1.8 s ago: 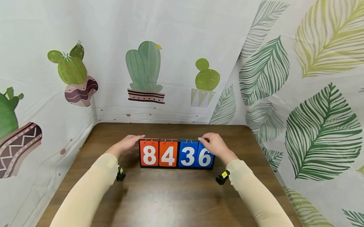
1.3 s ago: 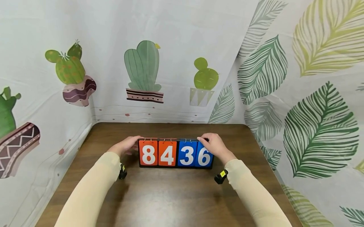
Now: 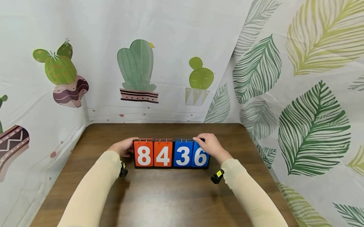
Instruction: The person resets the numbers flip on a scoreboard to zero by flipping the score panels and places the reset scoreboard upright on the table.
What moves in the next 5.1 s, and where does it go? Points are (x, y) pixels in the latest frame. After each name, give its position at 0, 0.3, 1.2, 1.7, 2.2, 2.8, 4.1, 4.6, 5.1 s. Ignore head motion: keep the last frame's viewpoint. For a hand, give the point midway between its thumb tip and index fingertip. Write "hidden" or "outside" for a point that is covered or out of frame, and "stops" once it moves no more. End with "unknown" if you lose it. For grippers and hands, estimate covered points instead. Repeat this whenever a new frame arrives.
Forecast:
orange number card (7 / 8): hidden hidden (145, 139) (144, 140) (143, 130) (142, 124) (143, 146) (143, 152) (143, 156)
left hand: (137, 143) (137, 144) (137, 137) (137, 138) (134, 123) (136, 119) (142, 152) (144, 164) (144, 168)

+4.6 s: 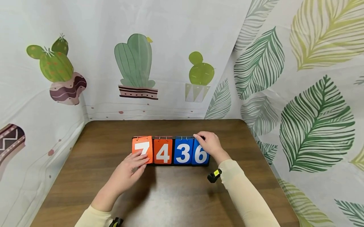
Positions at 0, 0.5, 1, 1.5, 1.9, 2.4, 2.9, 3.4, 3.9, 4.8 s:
left hand: (144, 162) (143, 166) (143, 165) (142, 162) (143, 160) (130, 131) (137, 134) (139, 138) (136, 137) (136, 139)

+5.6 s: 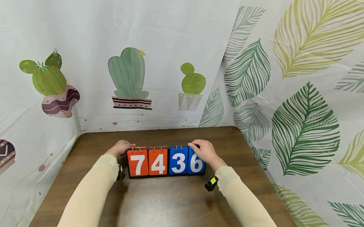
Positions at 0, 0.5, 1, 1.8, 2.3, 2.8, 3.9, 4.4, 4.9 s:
orange number card (6 / 7): hidden hidden hidden (138, 147) (139, 137) (137, 133) (137, 140) (136, 149) (137, 159)
left hand: (130, 147) (129, 150) (129, 149) (131, 146) (131, 130) (131, 126) (132, 143) (138, 150) (136, 165)

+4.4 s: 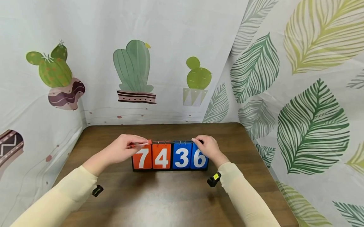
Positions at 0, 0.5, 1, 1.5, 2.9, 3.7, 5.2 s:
orange number card (6 / 7): (140, 144) (141, 153) (141, 159) stops
left hand: (142, 145) (140, 159) (139, 171) (143, 173) (132, 130) (136, 143) (133, 140)

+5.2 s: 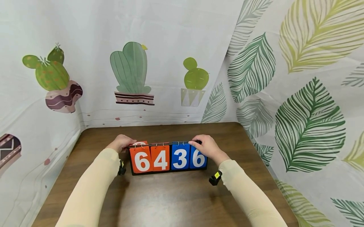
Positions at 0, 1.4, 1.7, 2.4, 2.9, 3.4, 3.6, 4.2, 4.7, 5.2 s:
orange number card (5 / 6): (140, 143) (139, 135) (140, 132) (139, 126) (138, 131) (138, 138) (139, 143) (139, 149) (140, 156) (141, 157)
left hand: (132, 142) (134, 127) (133, 123) (133, 119) (134, 131) (132, 141) (133, 144) (138, 155) (142, 167) (142, 170)

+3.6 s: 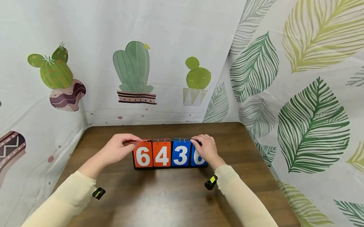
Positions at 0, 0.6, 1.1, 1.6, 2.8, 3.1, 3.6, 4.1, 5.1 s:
orange number card (5 / 6): (140, 141) (141, 148) (142, 154) stops
left hand: (135, 142) (139, 154) (144, 165) (144, 168) (143, 139) (136, 125) (139, 132) (137, 141) (134, 135)

